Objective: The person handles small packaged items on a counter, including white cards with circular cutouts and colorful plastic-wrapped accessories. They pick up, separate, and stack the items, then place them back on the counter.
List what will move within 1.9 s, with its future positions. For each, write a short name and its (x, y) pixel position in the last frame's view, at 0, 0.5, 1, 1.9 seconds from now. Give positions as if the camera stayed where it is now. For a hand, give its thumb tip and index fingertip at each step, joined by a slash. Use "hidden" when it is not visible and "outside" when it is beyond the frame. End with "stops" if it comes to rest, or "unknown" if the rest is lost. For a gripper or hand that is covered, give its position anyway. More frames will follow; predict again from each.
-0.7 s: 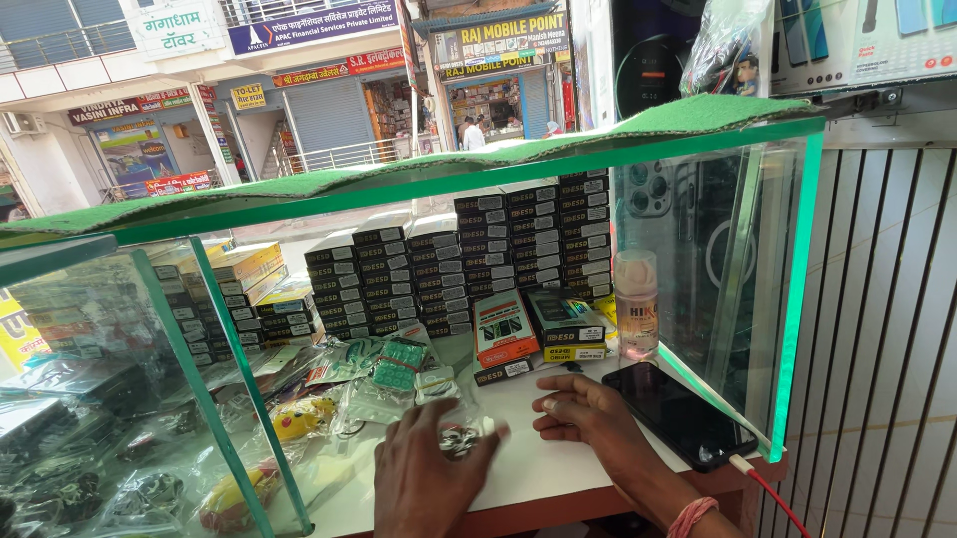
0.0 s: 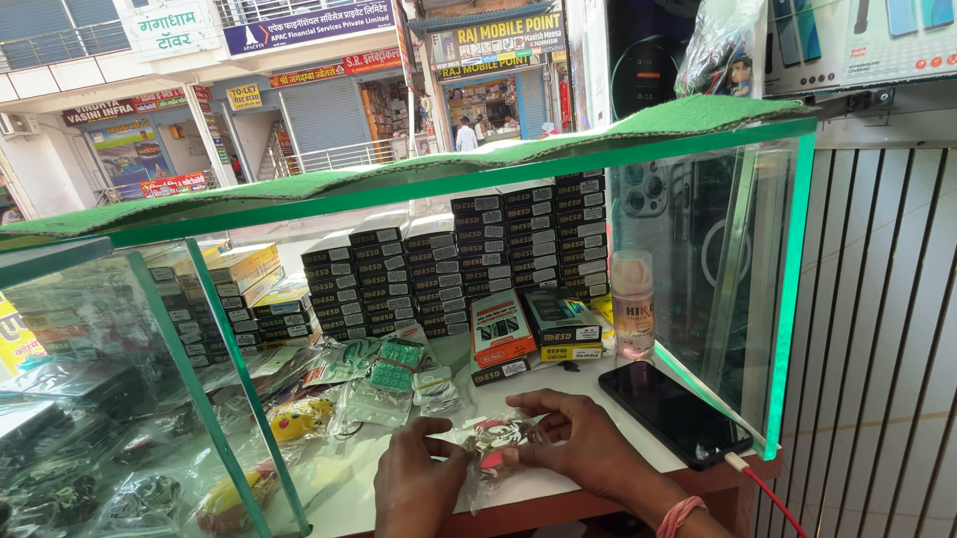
plastic-wrapped brown and pink cartoon accessory: (501, 441) (511, 428) (521, 420) (519, 434)
left hand: (462, 454)/(443, 429) (455, 432)/(462, 429) (500, 410)/(494, 407) (462, 394)/(476, 400)
right hand: (507, 458)/(510, 406) (541, 420)/(538, 388) (516, 435)/(519, 399) (534, 406)/(552, 375)

